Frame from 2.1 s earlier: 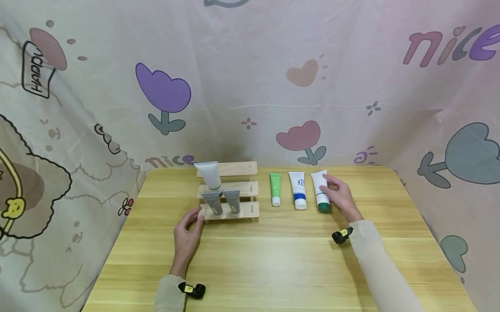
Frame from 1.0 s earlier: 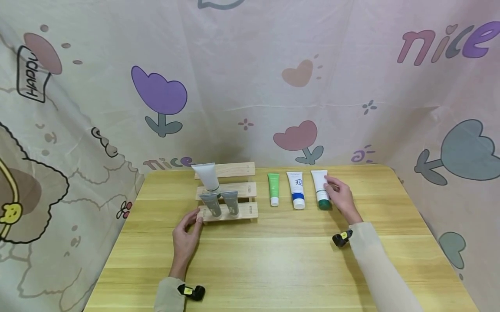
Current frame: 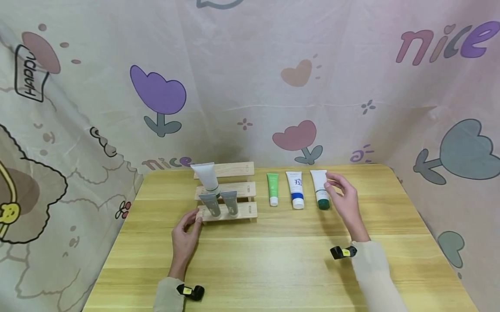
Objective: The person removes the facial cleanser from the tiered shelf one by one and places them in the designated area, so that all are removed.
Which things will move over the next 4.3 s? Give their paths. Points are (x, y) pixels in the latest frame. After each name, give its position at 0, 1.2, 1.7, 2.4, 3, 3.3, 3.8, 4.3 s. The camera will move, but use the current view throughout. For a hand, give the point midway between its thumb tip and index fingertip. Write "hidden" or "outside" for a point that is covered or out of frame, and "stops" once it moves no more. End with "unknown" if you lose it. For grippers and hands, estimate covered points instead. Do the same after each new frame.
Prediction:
right hand: (324, 179) (290, 178) (266, 175) (240, 172) (216, 171) (210, 170) (204, 168) (201, 169)

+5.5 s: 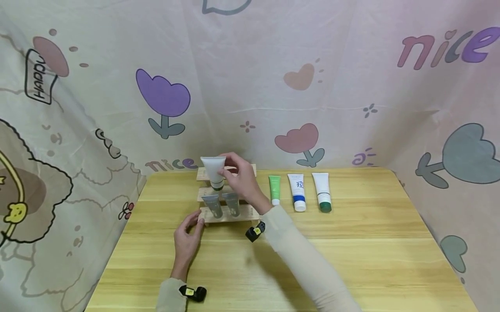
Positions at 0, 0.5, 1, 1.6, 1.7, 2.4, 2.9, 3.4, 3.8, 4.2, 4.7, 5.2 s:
long white tube with green cap: (216, 172) (234, 167) (255, 174) (268, 191) (270, 194) (275, 214) (279, 227) (278, 236) (277, 241) stops
right hand: (212, 164) (231, 159) (253, 161) (270, 171) (272, 173) (277, 192) (281, 205) (281, 214) (277, 221) stops

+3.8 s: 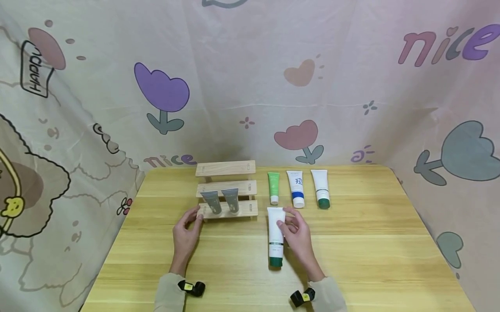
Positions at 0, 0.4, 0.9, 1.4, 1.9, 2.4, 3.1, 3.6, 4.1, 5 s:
right hand: (276, 217) (274, 216) (272, 216) (273, 219) (276, 220) (283, 218) (266, 207) (250, 199) (234, 197) (227, 196)

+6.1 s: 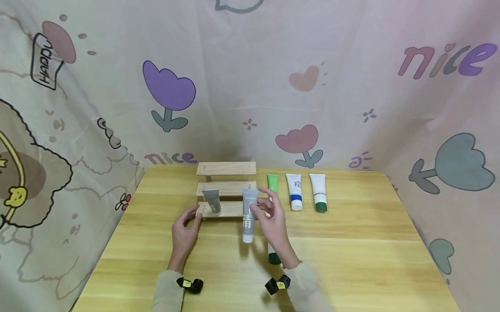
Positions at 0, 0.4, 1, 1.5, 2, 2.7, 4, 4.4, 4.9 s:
gray tube with white cap: (249, 215) (259, 219) (279, 224) (291, 228) (297, 235) (300, 239) stops
right hand: (251, 198) (259, 202) (280, 207) (294, 213) (299, 219) (298, 224) (298, 229) (299, 230) (297, 220)

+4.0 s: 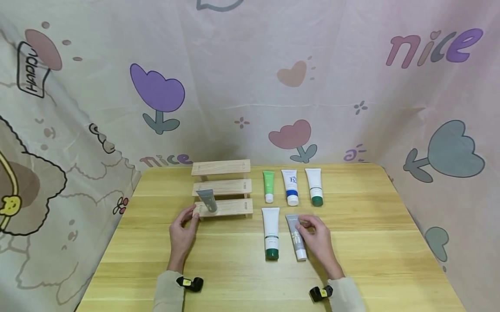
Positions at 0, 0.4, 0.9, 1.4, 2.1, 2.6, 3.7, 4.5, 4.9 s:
gray tube with white cap: (209, 200) (209, 200) (209, 200) (209, 200) (209, 200) (209, 200) (208, 200) (218, 205) (225, 207)
right hand: (294, 224) (295, 225) (292, 216) (268, 205) (229, 195) (208, 195) (203, 194) (217, 191) (223, 191)

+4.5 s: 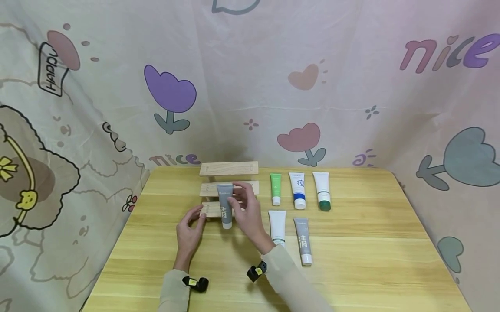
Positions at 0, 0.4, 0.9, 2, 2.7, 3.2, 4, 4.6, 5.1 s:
gray tube with white cap: (226, 206) (233, 208) (244, 211) (280, 222) (304, 226) (315, 229) (324, 237) (326, 239) (328, 240)
right hand: (225, 192) (232, 192) (245, 195) (282, 204) (309, 209) (321, 213) (327, 221) stops

